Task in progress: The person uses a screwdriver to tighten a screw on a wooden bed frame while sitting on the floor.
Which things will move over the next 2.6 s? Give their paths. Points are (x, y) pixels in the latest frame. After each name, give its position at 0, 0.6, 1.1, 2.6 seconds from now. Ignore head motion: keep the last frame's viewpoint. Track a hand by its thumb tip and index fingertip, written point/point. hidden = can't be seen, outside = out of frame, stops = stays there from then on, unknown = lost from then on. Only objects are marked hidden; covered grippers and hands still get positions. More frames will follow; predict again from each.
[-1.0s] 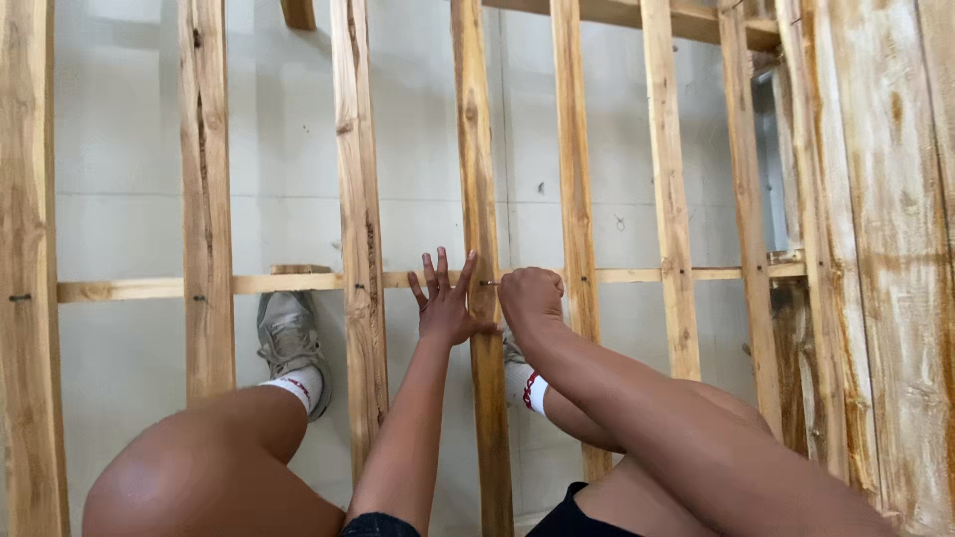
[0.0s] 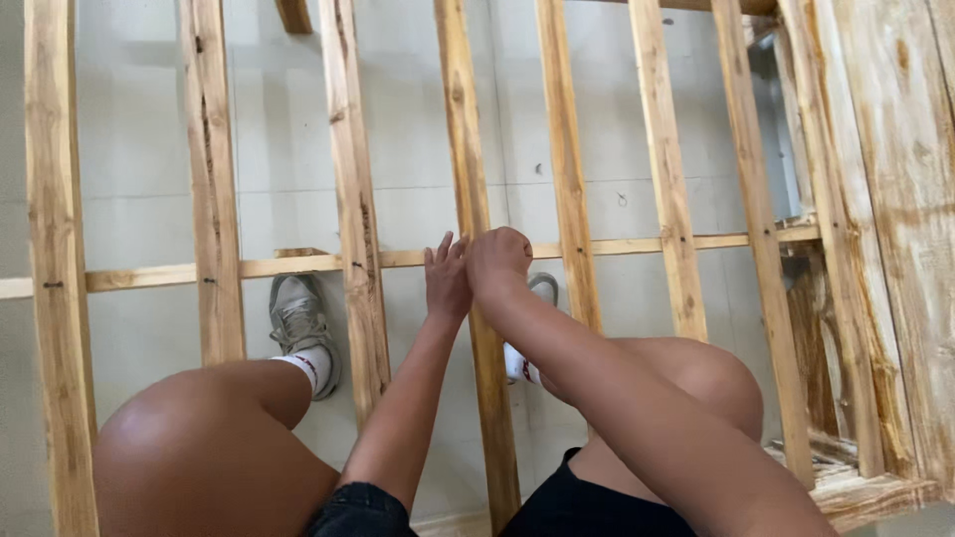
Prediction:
screwdriver with red and black handle: hidden (432, 263) (449, 256) (456, 229)
left hand: (468, 272)/(477, 252) (399, 136)/(397, 108) (416, 150)/(423, 137) (418, 142)/(426, 136)
right hand: (499, 266)/(499, 281) (439, 298)/(435, 284) (457, 291)/(443, 272) (462, 237)/(442, 247)

